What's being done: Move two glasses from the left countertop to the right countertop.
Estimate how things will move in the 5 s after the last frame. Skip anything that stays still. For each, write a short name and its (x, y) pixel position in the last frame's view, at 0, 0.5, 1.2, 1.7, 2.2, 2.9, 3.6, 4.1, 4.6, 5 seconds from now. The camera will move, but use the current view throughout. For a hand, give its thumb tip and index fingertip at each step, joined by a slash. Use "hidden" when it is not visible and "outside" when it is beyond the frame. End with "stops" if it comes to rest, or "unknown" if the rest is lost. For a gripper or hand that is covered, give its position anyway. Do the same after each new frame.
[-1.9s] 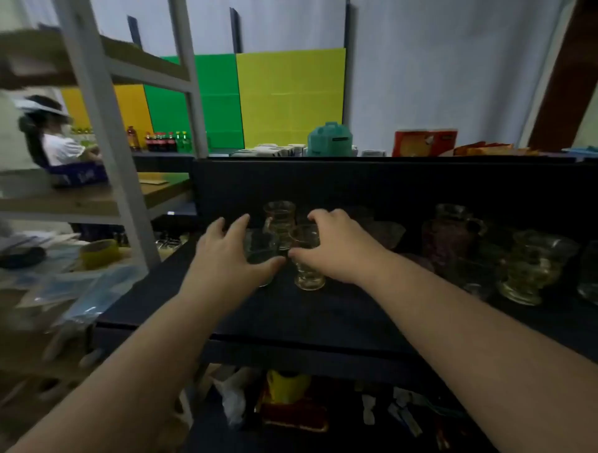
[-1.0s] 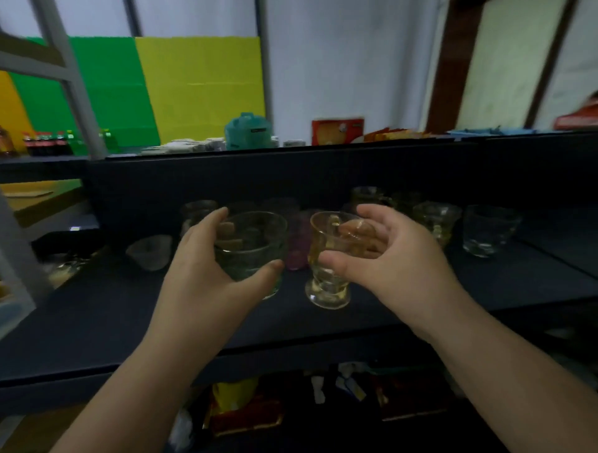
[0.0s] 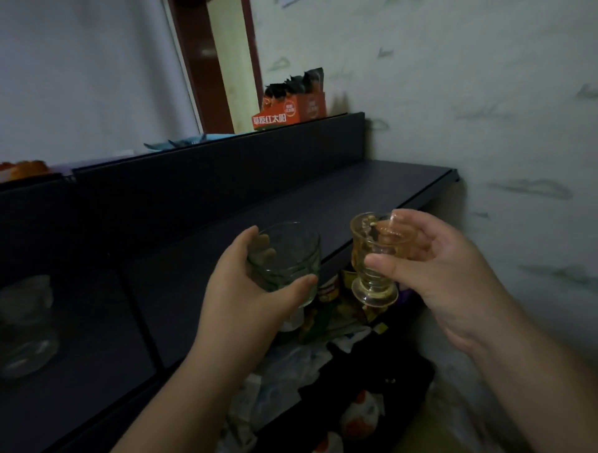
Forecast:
green glass tumbler: (285, 262) (232, 208) (220, 204) (254, 194) (312, 174) (306, 178) stops
amber footed glass mug: (379, 258) (295, 184) (214, 212) (204, 216) stops
left hand: (317, 282)/(258, 220) (258, 214)/(204, 182) (247, 205)/(189, 180) (276, 193)/(229, 173) (330, 173)/(292, 159) (321, 177)/(283, 161) (251, 297)/(192, 267) unknown
right hand: (371, 267)/(389, 212) (287, 184)/(299, 152) (204, 212)/(199, 196) (266, 195)/(253, 175) (359, 172)/(350, 157) (361, 174)/(349, 160) (293, 241)/(266, 219) outside unknown

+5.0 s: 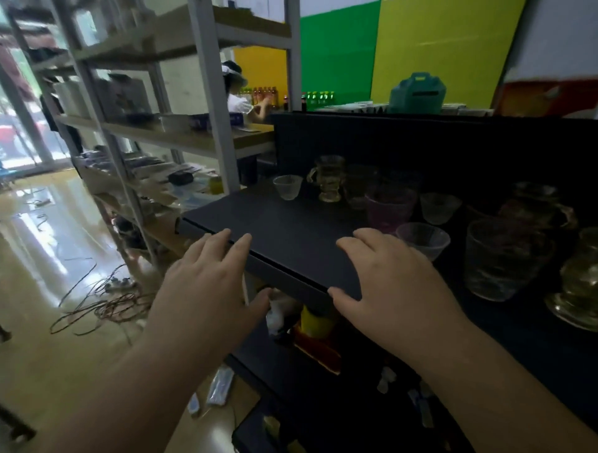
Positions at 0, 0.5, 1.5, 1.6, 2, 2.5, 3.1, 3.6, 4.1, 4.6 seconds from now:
small ribbed clear cup: (288, 187) (288, 187) (286, 180) (284, 178) (282, 173) (271, 168) (320, 222) outside hidden hidden
amber footed glass mug: (329, 178) (329, 178) (329, 178) (329, 178) (328, 180) (304, 166) (391, 288) hidden hidden hidden
left hand: (272, 291)/(249, 228) (258, 213)/(256, 169) (286, 188)/(298, 160) (284, 185)/(296, 157) (281, 179)/(293, 152) (267, 174)/(281, 147) (306, 236)/(344, 196) outside unknown
right hand: (326, 283)/(335, 235) (267, 213)/(291, 181) (299, 158)/(315, 147) (303, 157)/(325, 144) (311, 167)/(325, 165) (281, 148)/(305, 142) (341, 234)/(399, 227) unknown

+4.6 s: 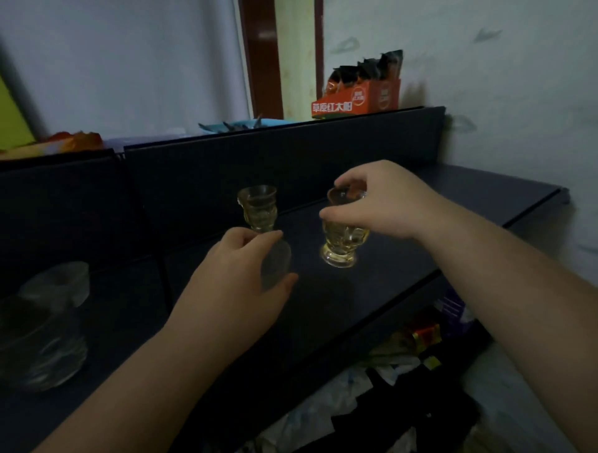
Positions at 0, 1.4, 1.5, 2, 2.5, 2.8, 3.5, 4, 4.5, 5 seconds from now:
small ribbed clear cup: (276, 262) (418, 180) (431, 178) (450, 165) (443, 165) (438, 168) stops
amber footed glass mug: (345, 229) (297, 203) stops
left hand: (298, 275)/(284, 222) (443, 181)/(423, 153) (454, 180)/(436, 154) (463, 169)/(451, 153) (457, 170)/(440, 146) (473, 163)/(457, 132) (384, 259)/(338, 205) unknown
right hand: (319, 212)/(330, 179) (460, 178)/(445, 159) (479, 179)/(465, 161) (516, 181)/(507, 163) (512, 174)/(504, 159) (497, 169)/(487, 155) (413, 224)/(390, 194) outside/(223, 368) outside unknown

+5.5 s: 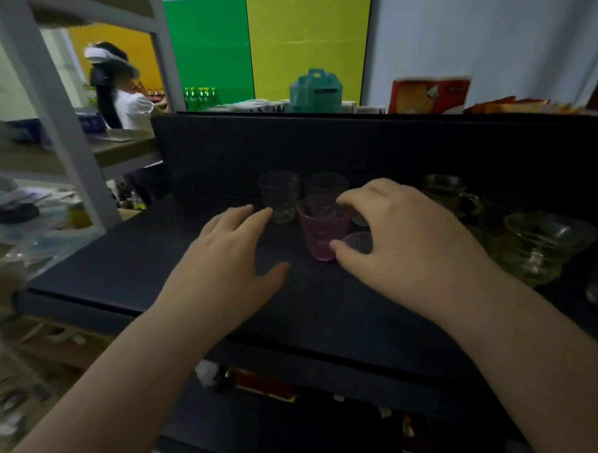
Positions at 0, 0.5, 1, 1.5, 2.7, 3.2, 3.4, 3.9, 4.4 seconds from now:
clear glass tumbler: (280, 196) (279, 194) (287, 200) (264, 209) outside outside outside outside outside
pink glass tumbler: (324, 227) (314, 224) (309, 226) (301, 223) hidden hidden hidden outside outside
left hand: (293, 261)/(272, 194) (273, 203)/(272, 153) (285, 203)/(289, 163) (256, 215)/(269, 163) unknown
right hand: (328, 242)/(335, 202) (278, 219)/(308, 179) (270, 219)/(310, 195) (253, 213)/(307, 179) unknown

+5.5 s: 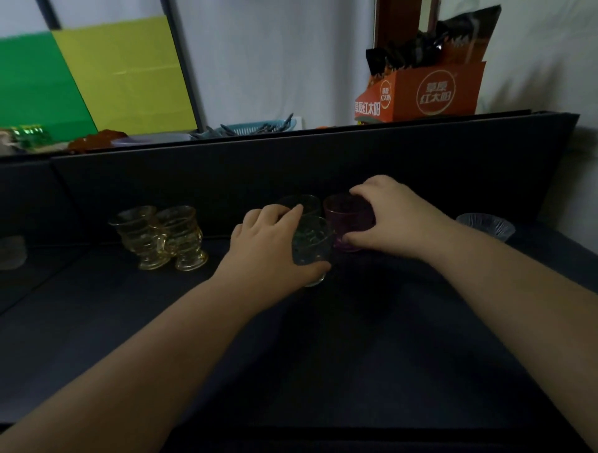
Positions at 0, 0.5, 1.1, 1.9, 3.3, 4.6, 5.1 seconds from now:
left hand: (332, 260)/(299, 194) (212, 316)/(188, 231) outside outside outside outside outside
right hand: (340, 240)/(348, 189) (276, 290)/(286, 230) outside outside outside outside outside

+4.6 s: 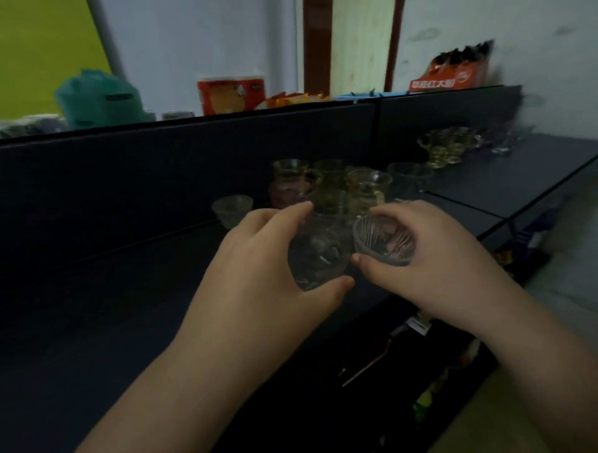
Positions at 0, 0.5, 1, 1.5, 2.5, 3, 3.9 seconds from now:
clear glass tumbler: (319, 252) (509, 202) (554, 173) (532, 142) (519, 139) (508, 138) (506, 134)
small ribbed clear cup: (383, 240) (578, 213) outside (559, 145) (575, 123) (565, 126) (565, 123)
left hand: (360, 294)/(327, 188) (555, 220)/(502, 161) (589, 178)/(544, 143) (557, 145)/(525, 119) (534, 138)/(507, 120) (521, 136)/(497, 118) (567, 128)/(554, 105)
right hand: (352, 261)/(360, 215) (568, 224)/(558, 185) outside/(589, 162) (552, 149)/(546, 131) (571, 131)/(552, 118) (560, 135)/(540, 122) (558, 132)/(553, 126)

